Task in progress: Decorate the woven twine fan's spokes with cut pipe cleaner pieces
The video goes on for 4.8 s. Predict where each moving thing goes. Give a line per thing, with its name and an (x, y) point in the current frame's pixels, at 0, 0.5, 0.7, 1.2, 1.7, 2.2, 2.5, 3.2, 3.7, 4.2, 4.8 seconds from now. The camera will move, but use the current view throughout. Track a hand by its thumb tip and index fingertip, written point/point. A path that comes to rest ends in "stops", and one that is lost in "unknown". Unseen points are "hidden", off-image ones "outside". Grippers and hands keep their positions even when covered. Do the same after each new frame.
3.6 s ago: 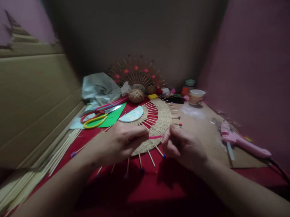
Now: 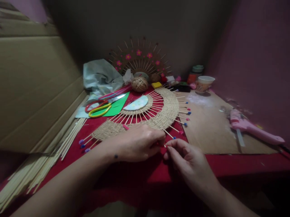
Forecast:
pink pipe cleaner: (126, 128) (127, 128) (126, 126) (127, 127) (129, 128) (125, 130) (126, 128) (162, 148) (163, 149) (127, 129) (169, 149)
left hand: (160, 149)/(160, 149) (162, 146)/(164, 147) (162, 144)/(164, 147) (163, 144)/(161, 149) (164, 143)/(160, 145) (161, 144)/(159, 148) (159, 145)/(159, 148) (160, 144)/(157, 148) (160, 145)/(158, 149) (163, 146)/(162, 149) (172, 143)/(170, 146)
right hand: (168, 147)/(165, 152) (170, 147)/(166, 150) (171, 146)/(166, 150) (165, 143)/(167, 152) (163, 142)/(167, 149) (162, 144)/(166, 147) (161, 146)/(167, 149) (166, 149)/(166, 149) (165, 147)/(166, 148) (165, 146)/(170, 139) (166, 149)/(172, 142)

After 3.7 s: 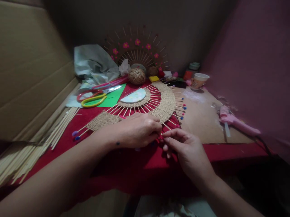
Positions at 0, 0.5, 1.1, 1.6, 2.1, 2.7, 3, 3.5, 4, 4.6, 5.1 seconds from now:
pink pipe cleaner: (160, 138) (126, 118) (166, 139) (151, 109) (176, 108) (162, 103) (148, 108) (151, 110) (139, 129) outside (210, 169)
left hand: (157, 134)/(155, 138) (161, 135)/(159, 139) (169, 133)/(166, 136) (160, 133)/(158, 136) (166, 136)/(166, 138) (166, 133)/(163, 137) (160, 130)/(162, 134) (160, 128)/(162, 133) (167, 146)/(175, 139) (195, 180)/(195, 169) (158, 135)/(157, 140)
right hand: (163, 136)/(163, 137) (163, 135)/(167, 129) (163, 139)/(169, 132) (165, 135)/(172, 131) (167, 136)/(172, 132) (166, 133)/(173, 132) (164, 134)/(168, 132) (165, 135)/(166, 134) (172, 141)/(171, 130) (197, 141)/(193, 128) (185, 134)/(183, 128)

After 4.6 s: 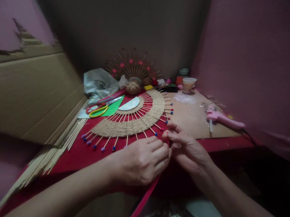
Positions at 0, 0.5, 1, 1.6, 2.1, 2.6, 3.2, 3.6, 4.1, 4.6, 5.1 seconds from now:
woven twine fan with stick spokes: (135, 116) (135, 116) (135, 116) (134, 111) (134, 111) (139, 101) (139, 98) (139, 98) (139, 102) (137, 107) (136, 104)
pink pipe cleaner: (149, 193) (182, 157) (153, 126) (157, 129) (159, 133) (158, 131) (159, 129) (160, 127) (153, 120) (155, 136) (154, 121)
left hand: (167, 164)/(171, 159) (147, 135)/(147, 139) (149, 131)/(148, 134) (149, 125)/(152, 128) (149, 125)/(150, 132) (146, 123)/(149, 126) (150, 123)/(151, 124) (150, 120)/(152, 122) (150, 117)/(153, 121) (152, 121)/(155, 125) (151, 120)/(153, 122)
right hand: (168, 135)/(170, 126) (162, 131)/(164, 126) (154, 127)/(151, 129) (153, 126)/(151, 126) (153, 128)/(150, 129) (152, 125)/(148, 123) (152, 125)/(149, 123) (154, 121)/(150, 120) (154, 122)/(152, 121) (152, 129)/(149, 128) (158, 125)/(155, 124)

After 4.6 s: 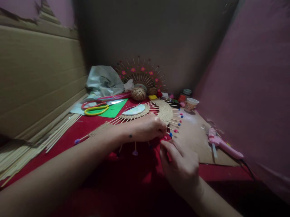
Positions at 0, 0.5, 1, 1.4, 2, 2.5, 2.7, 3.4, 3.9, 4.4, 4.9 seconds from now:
woven twine fan with stick spokes: (143, 115) (144, 112) (142, 116) (142, 117) (140, 120) (140, 120) (139, 120) (137, 123) stops
pink pipe cleaner: (168, 154) (167, 135) (167, 140) (175, 158) (166, 144) (169, 141) (176, 155) (161, 153) (199, 159) stops
scissors with yellow and red handles: (101, 107) (101, 107) (101, 107) (101, 107) (101, 107) (101, 107) (101, 107) (104, 107) (104, 107) (129, 158) (138, 197)
left hand: (161, 134)/(164, 139) (162, 134)/(163, 136) (162, 134)/(162, 139) (161, 136)/(163, 143) (161, 141)/(160, 147) (160, 141)/(161, 147) (160, 143)/(159, 148) (99, 107)/(98, 107) (99, 111)/(99, 105) (134, 183)/(131, 185) outside
right hand: (164, 144)/(161, 142) (171, 141)/(168, 139) (165, 144)/(162, 145) (166, 145)/(165, 145) (169, 146)/(165, 146) (170, 143)/(167, 147) (168, 144)/(165, 147) (164, 150)/(163, 154) (167, 152)/(162, 153) stops

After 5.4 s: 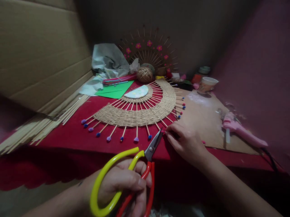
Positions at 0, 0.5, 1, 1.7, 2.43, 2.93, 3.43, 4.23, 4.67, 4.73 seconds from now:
pink pipe cleaner: (203, 143) (206, 143) (207, 143) hidden hidden hidden hidden (226, 99) stops
scissors with yellow and red handles: (141, 162) (141, 162) (101, 83) (115, 90) (113, 91) (113, 91) (117, 86) (129, 72) stops
left hand: (144, 183)/(148, 190) (150, 170)/(123, 207) (109, 99)/(104, 93) (113, 90)/(111, 88) (109, 82)/(111, 84) (107, 83)/(109, 84) unknown
right hand: (168, 132)/(167, 135) (172, 131)/(169, 135) (174, 129)/(169, 130) (169, 132)/(167, 132) (166, 134)/(165, 133) (169, 133)/(168, 133) (197, 83)/(195, 85) (195, 87)/(189, 89) stops

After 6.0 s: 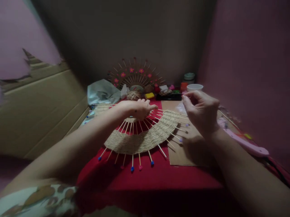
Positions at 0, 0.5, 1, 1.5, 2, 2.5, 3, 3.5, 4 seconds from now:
pink pipe cleaner: hidden hidden hidden (185, 156) (181, 166) hidden hidden hidden hidden
left hand: (142, 118)/(156, 109) (146, 118)/(158, 115) (137, 132)/(141, 129) (141, 171)/(145, 166) (140, 165)/(143, 165) (141, 169)/(144, 171) (141, 166)/(144, 170) (145, 168)/(147, 167) (147, 161)/(145, 168)
right hand: (185, 97)/(183, 99) (179, 103)/(177, 104) (163, 121)/(162, 124) (155, 160)/(152, 163) (151, 161)/(148, 165) (150, 162)/(149, 168) (149, 164)/(145, 164) (151, 164)/(152, 171) (152, 162)/(151, 166)

